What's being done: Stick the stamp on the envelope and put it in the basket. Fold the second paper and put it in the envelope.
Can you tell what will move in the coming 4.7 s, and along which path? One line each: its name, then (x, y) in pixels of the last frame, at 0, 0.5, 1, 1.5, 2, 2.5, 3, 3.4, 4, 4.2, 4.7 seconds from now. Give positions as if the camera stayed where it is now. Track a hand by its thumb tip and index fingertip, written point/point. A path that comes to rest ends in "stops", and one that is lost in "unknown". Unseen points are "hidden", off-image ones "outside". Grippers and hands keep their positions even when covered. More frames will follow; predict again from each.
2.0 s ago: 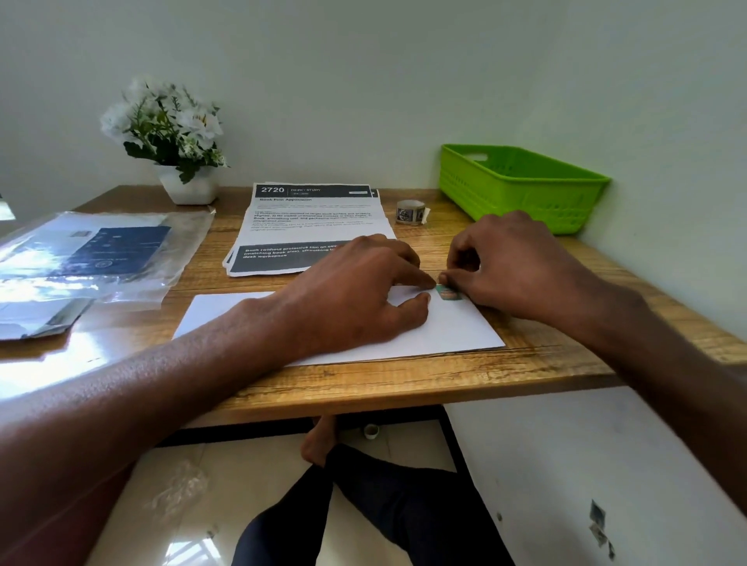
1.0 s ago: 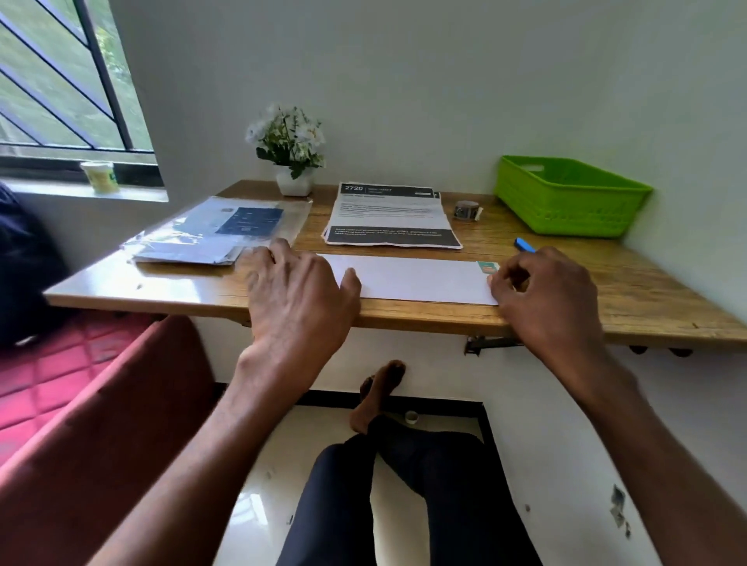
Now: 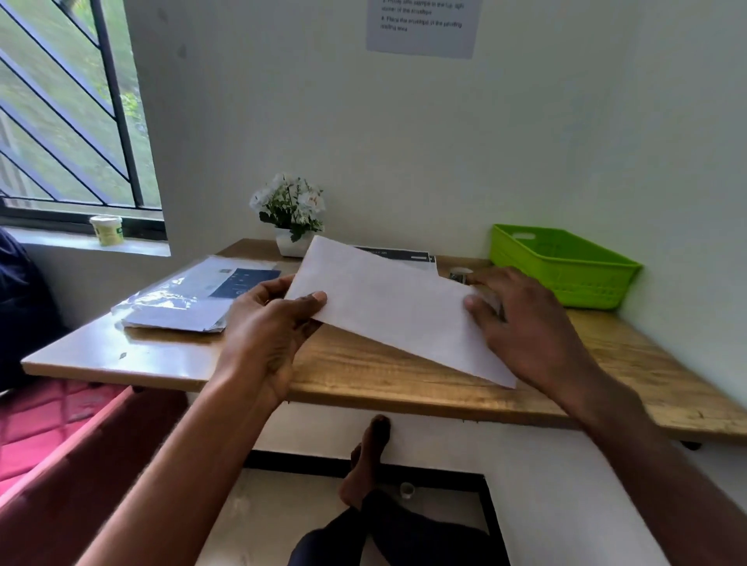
white envelope with stamp: (397, 310) (416, 224) (486, 180) (540, 204) (545, 240) (538, 247) stops
printed sheet headed 2720: (403, 258) (403, 258) (403, 258) (403, 258) (403, 258) (403, 258) (403, 258) (403, 258) (403, 258) (380, 273) (383, 271)
left hand: (324, 296)/(303, 279) (323, 211)/(325, 208) (406, 158)/(412, 145) (479, 171)/(482, 165) (514, 215)/(517, 207) (510, 227)/(507, 220) (508, 195)/(503, 204) (431, 227)/(422, 225) (364, 264)/(338, 265) (367, 271)/(335, 270) (354, 244)/(349, 251)
right hand: (466, 303)/(467, 278) (471, 207)/(463, 202) (524, 169)/(521, 161) (574, 207)/(563, 201) (571, 260)/(577, 249) (562, 268)/(568, 267) (572, 194)/(568, 196) (442, 227)/(441, 232) (394, 272)/(401, 267) (391, 274)/(399, 262) (390, 277)/(399, 270)

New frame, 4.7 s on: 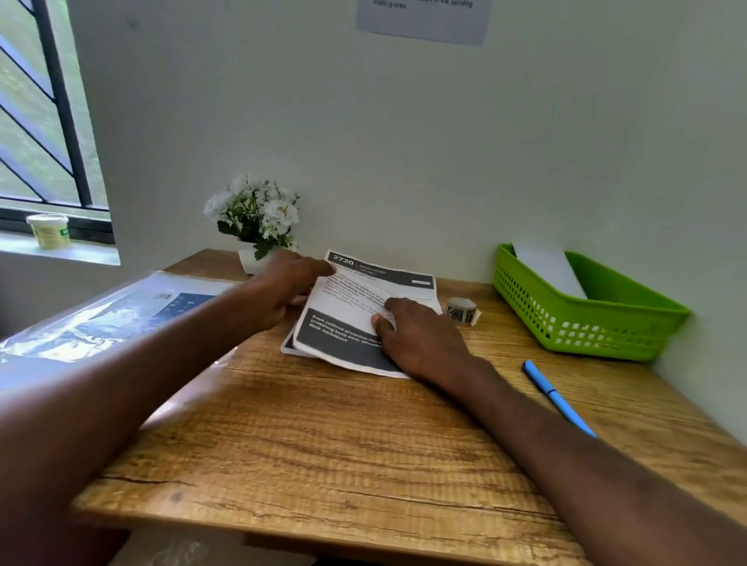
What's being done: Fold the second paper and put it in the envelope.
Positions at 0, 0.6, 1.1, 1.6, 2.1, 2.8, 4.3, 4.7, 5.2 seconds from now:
printed sheet headed 2720: (364, 313) (369, 294) (371, 294) (373, 302) (372, 299) (357, 292) (378, 303) (366, 303) (360, 286)
left hand: (332, 270)/(326, 277) (337, 231)/(334, 236) (328, 225)/(339, 218) (319, 196)/(334, 226) (336, 220)/(338, 229) (317, 214)/(307, 229) (288, 178)/(297, 204) (326, 221)/(322, 227) (310, 206)/(312, 211)
right hand: (375, 314)/(387, 303) (393, 287)/(405, 269) (431, 234)/(433, 235) (428, 246)/(433, 243) (428, 240)/(434, 235) (456, 228)/(459, 235) (440, 239)/(446, 225) (445, 238)/(452, 228) (415, 248)/(423, 239)

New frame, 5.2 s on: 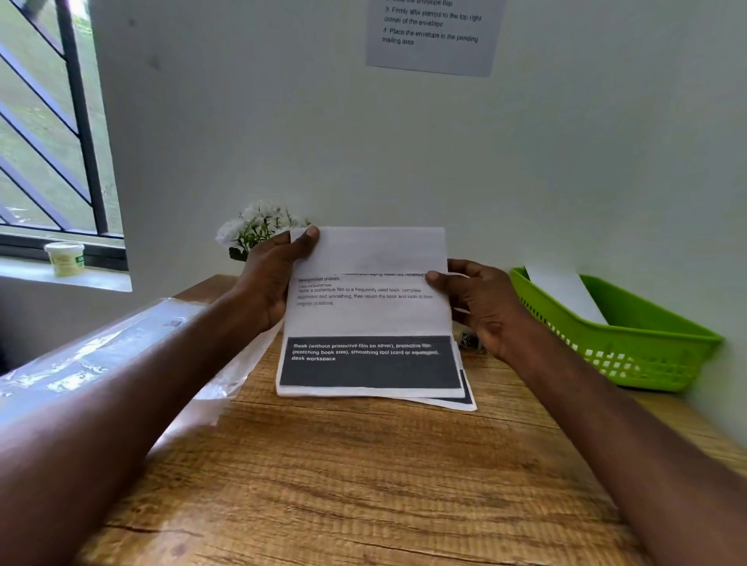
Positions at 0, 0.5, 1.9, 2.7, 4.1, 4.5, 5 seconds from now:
printed sheet headed 2720: (369, 312) (387, 298) (393, 321) (389, 311) (387, 279) (393, 272) (391, 262)
left hand: (319, 232)/(322, 238) (328, 257)/(333, 261) (335, 267)/(327, 278) (334, 255)/(339, 272) (327, 242)/(333, 255) (339, 261)/(340, 268) (333, 256)/(328, 264)
right hand: (426, 274)/(433, 265) (442, 273)/(448, 267) (451, 275)/(453, 260) (457, 276)/(457, 264) (434, 278)/(435, 270) (441, 275)/(443, 270) (445, 276)/(454, 269)

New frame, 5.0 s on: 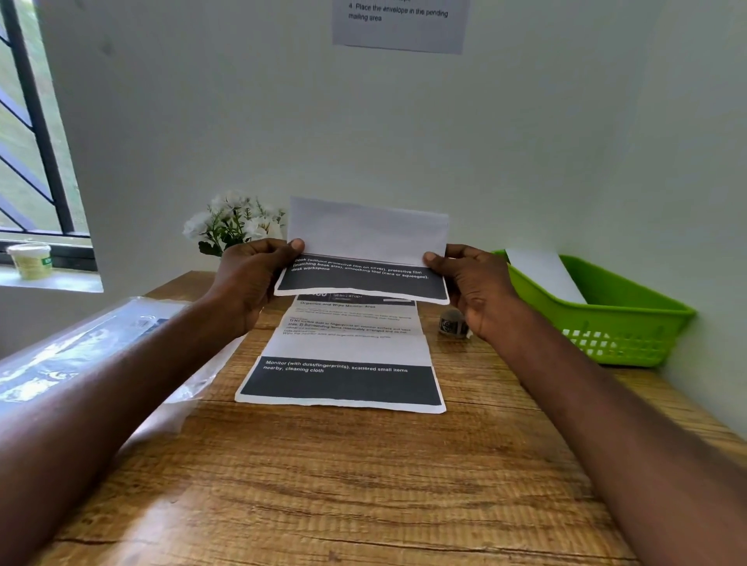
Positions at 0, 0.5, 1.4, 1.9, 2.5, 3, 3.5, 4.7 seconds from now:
printed sheet headed 2720: (365, 250) (368, 269) (374, 253) (381, 251) (363, 369) (348, 440) (332, 436) (344, 446)
left hand: (304, 246)/(301, 255) (287, 255)/(307, 250) (315, 254)/(311, 249) (315, 247)/(314, 242) (269, 343)/(270, 316) (293, 404)/(279, 391) (315, 436)/(316, 379) (313, 450)/(323, 372)
right hand: (422, 262)/(431, 254) (443, 262)/(434, 255) (424, 263)/(427, 257) (436, 265)/(434, 250) (453, 350)/(452, 327) (415, 401)/(416, 364) (340, 451)/(348, 394) (369, 415)/(381, 355)

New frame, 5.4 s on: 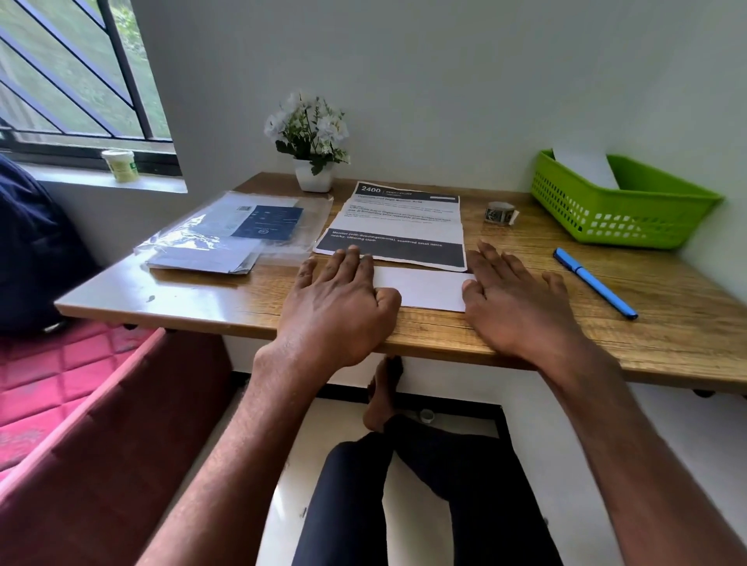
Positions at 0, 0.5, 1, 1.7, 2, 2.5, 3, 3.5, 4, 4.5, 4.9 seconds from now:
printed sheet headed 2720: (414, 288) (422, 288) (425, 289) (435, 194) (427, 216) stops
white envelope with yellow flap strip: (208, 254) (208, 254) (208, 254) (208, 254) (208, 254) (208, 254) (208, 254) (189, 250) (186, 212) (385, 172) (365, 199)
left hand: (383, 281)/(370, 244) (380, 280)/(370, 248) (406, 288)/(379, 256) (378, 204)/(383, 189) (402, 234)/(390, 216) (414, 207)/(397, 220) (241, 181)/(251, 207) (226, 216)/(235, 215) (200, 153)/(223, 192) (398, 70)/(416, 142) (409, 136)/(415, 156)
right hand: (468, 278)/(471, 242) (472, 277)/(483, 251) (476, 277)/(489, 259) (453, 188)/(460, 181) (431, 206)/(429, 189) (427, 211)/(431, 195) (349, 206)/(342, 204) (189, 269)/(205, 260) (230, 199)/(232, 199) (441, 56)/(428, 37) (448, 137)/(449, 122)

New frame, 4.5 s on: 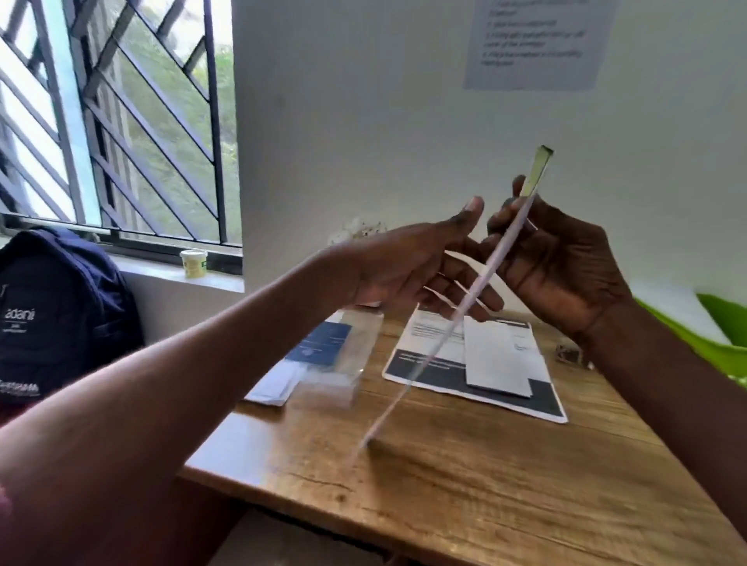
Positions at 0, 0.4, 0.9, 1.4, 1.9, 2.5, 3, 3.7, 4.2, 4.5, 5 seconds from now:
printed sheet headed 2720: (495, 356) (495, 356) (496, 354) (510, 356) (508, 354) (510, 355) (520, 349) (523, 276) (533, 279) (528, 269) (527, 248)
white envelope with yellow flap strip: (458, 313) (429, 332) (429, 372) (429, 399) (430, 394) (431, 396) (430, 397) (439, 401) (432, 417) (425, 416) (420, 409)
left hand: (477, 214)/(491, 279) (479, 269)/(486, 290) (425, 289)/(433, 283) (432, 304)/(429, 324) (433, 301)/(432, 319) (434, 302)/(433, 316) (436, 302)/(435, 316) (448, 287)/(445, 307) (488, 325)/(487, 322) (486, 332)/(488, 316) (485, 326)/(482, 298)
right hand: (523, 203)/(510, 187) (521, 272)/(521, 257) (475, 344)/(495, 342) (499, 354)/(501, 352) (478, 353)/(496, 339) (480, 352)/(506, 355) (486, 352)/(513, 321) (516, 268)/(520, 256) (522, 284)/(527, 269) (522, 282)/(525, 267) (523, 278)/(523, 257)

